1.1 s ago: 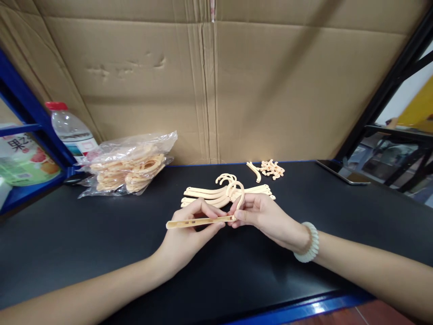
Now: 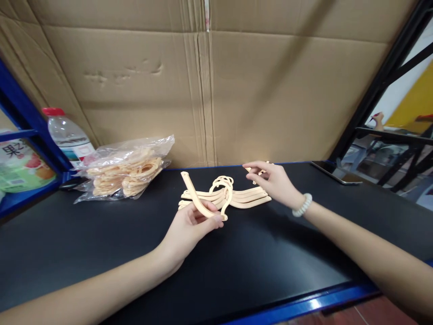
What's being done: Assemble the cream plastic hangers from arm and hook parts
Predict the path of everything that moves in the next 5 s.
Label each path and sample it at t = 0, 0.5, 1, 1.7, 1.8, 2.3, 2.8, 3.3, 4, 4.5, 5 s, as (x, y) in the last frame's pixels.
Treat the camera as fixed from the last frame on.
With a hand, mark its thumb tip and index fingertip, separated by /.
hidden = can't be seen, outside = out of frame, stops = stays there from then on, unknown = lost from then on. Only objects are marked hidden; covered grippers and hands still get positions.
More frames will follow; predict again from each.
cream plastic hanger arm: (198, 202) (196, 201) (193, 202) (191, 204) (192, 206) (193, 210) (196, 205) (194, 203) (201, 209) (201, 212) (200, 203)
cream plastic hanger hook: (228, 192) (226, 192) (222, 195) (215, 204) (216, 205) (210, 211) (218, 205) (222, 194) (226, 188) (226, 192) (225, 182)
cream plastic hanger arm: (252, 171) (249, 164) (235, 183) (242, 188) (241, 190) (236, 194) (235, 198) (241, 194) (247, 207) (250, 213) (242, 205)
cream plastic hanger: (227, 202) (227, 202) (227, 202) (227, 202) (227, 202) (227, 202) (227, 202) (227, 202) (227, 202) (227, 202) (224, 191)
left hand: (225, 216)/(217, 212) (224, 216)/(215, 210) (223, 218)/(213, 212) (224, 220)/(216, 217) (225, 221)/(217, 219) (227, 225)/(221, 223) (225, 224)/(218, 220) (224, 219)/(222, 213) (191, 189)/(182, 191) (224, 248)/(230, 226) (223, 247)/(230, 219)
right hand: (248, 178)/(241, 174) (254, 167)/(250, 168) (238, 197)/(238, 175) (227, 213)/(225, 205) (226, 214)/(224, 206) (226, 217)/(220, 208) (224, 222)/(224, 216) (223, 216)/(227, 211) (263, 203)/(259, 204) (266, 208)/(264, 209) (232, 225)/(233, 194)

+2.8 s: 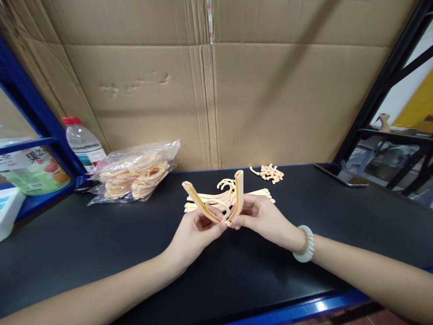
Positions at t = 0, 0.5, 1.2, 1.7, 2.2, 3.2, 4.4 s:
cream plastic hanger arm: (202, 206) (200, 204) (206, 211) (206, 214) (206, 205) (210, 190) (211, 190)
cream plastic hanger hook: (223, 206) (226, 196) (230, 190) (230, 194) (229, 184) (228, 175) (229, 174)
cream plastic hanger arm: (239, 200) (245, 195) (251, 209) (253, 214) (246, 207) (246, 188) (247, 189)
cream plastic hanger: (230, 202) (230, 202) (230, 202) (230, 202) (228, 193) (230, 182) (231, 181)
stack of cream plastic hangers: (228, 196) (228, 196) (228, 196) (228, 196) (228, 187) (229, 178) (231, 177)
left hand: (230, 225)/(223, 221) (229, 220)/(226, 214) (197, 191)/(188, 193) (229, 249)/(234, 227) (228, 247)/(235, 220) (216, 216)/(219, 202) (216, 216)/(219, 203)
right hand: (229, 223)/(229, 217) (228, 216)/(231, 212) (267, 205)/(263, 206) (270, 209)/(268, 211) (236, 226)/(237, 196) (251, 197)/(244, 192) (251, 201)/(246, 196)

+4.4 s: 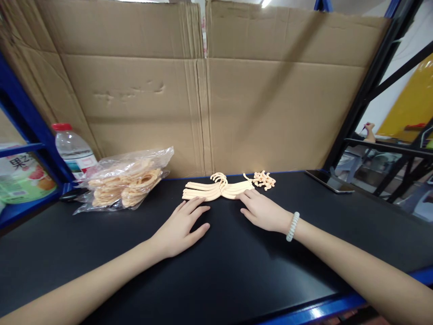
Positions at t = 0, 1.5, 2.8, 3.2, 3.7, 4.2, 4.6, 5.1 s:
cream plastic hanger hook: (222, 182) (221, 182) (221, 182) (221, 182) (219, 181) (218, 181) (218, 181) (214, 174)
cream plastic hanger arm: (239, 197) (238, 197) (237, 198) (236, 197) (234, 197) (236, 199) (236, 199) (232, 205)
notched cream hanger end piece: hidden hidden hidden hidden hidden hidden (268, 173) (257, 181)
left hand: (207, 225)/(211, 211) (206, 226)/(210, 211) (206, 225)/(211, 212) (207, 224)/(210, 211) (207, 224)/(209, 210) (201, 218)/(202, 202) (197, 210)/(200, 200) (195, 207)/(201, 206)
right hand: (243, 209)/(238, 204) (242, 211)/(234, 202) (240, 207)/(233, 195) (232, 206)/(231, 189) (229, 204)/(228, 187) (263, 179)/(258, 179) (266, 170)/(263, 172) (258, 180)/(254, 182)

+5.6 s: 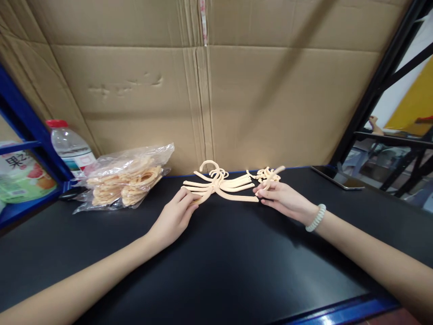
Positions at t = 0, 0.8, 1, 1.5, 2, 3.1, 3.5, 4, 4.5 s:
cream plastic hanger arm: (202, 200) (201, 203) (201, 203) (201, 202) (200, 203) (200, 204) (198, 207) (199, 219) (203, 219)
cream plastic hanger hook: (212, 166) (214, 174) (217, 180) (215, 175) (215, 179) (210, 167) (217, 175) (217, 200) (217, 199)
cream plastic hanger arm: (237, 198) (237, 201) (238, 202) (237, 198) (237, 200) (236, 197) (234, 199) (239, 219) (239, 218)
notched cream hanger end piece: (271, 179) (262, 189) (264, 189) (269, 174) (263, 188) (266, 179) (271, 185) (273, 219) hidden
left hand: (196, 203)/(203, 202) (197, 204)/(204, 204) (197, 205)/(204, 205) (197, 205)/(203, 205) (196, 205)/(203, 204) (199, 208)/(204, 205) (195, 212)/(200, 211) (200, 222)/(206, 218) (198, 219)/(204, 221)
right hand: (257, 192)/(260, 190) (256, 196)/(262, 199) (256, 197)/(265, 199) (260, 189)/(264, 187) (258, 193)/(260, 196) (256, 191)/(261, 192) (277, 168)/(278, 177) (256, 215)/(256, 212) (255, 219)/(257, 219)

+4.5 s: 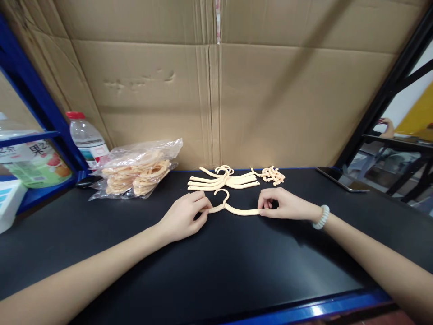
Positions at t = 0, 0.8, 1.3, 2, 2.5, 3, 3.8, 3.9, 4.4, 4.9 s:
left hand: (205, 211)/(210, 213) (206, 206)/(209, 209) (207, 206)/(209, 209) (207, 207)/(209, 209) (206, 207)/(209, 207) (202, 203)/(210, 205) (202, 202)/(209, 203) (201, 201)/(208, 201) (198, 194)/(202, 183) (204, 197)/(208, 188)
right hand: (260, 213)/(262, 214) (257, 209)/(259, 211) (257, 209)/(258, 210) (256, 209)/(257, 211) (257, 200)/(258, 203) (264, 187)/(262, 187) (257, 191)/(259, 192) (259, 190)/(262, 191) (266, 185)/(272, 185) (268, 184)/(273, 185)

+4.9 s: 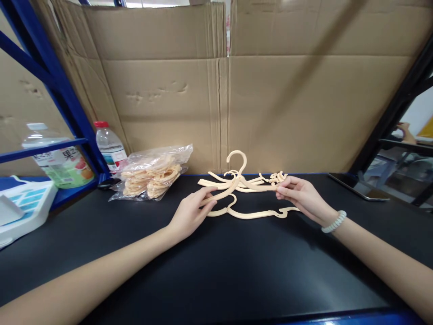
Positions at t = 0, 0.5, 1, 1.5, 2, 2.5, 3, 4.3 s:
notched cream hanger end piece: hidden hidden hidden (289, 182) (292, 175) (273, 174) (278, 179) (284, 177)
left hand: (214, 200)/(217, 191) (211, 197)/(219, 193) (209, 195)/(217, 194) (208, 194)/(216, 193) (208, 193)/(214, 195) (210, 194)/(213, 199) stops
right hand: (277, 189)/(282, 190) (271, 195)/(275, 196) (289, 183)/(285, 178) (288, 185)/(282, 186) (291, 172)/(288, 171) (275, 189)/(276, 182) (275, 190)/(278, 194) (273, 194)/(281, 193)

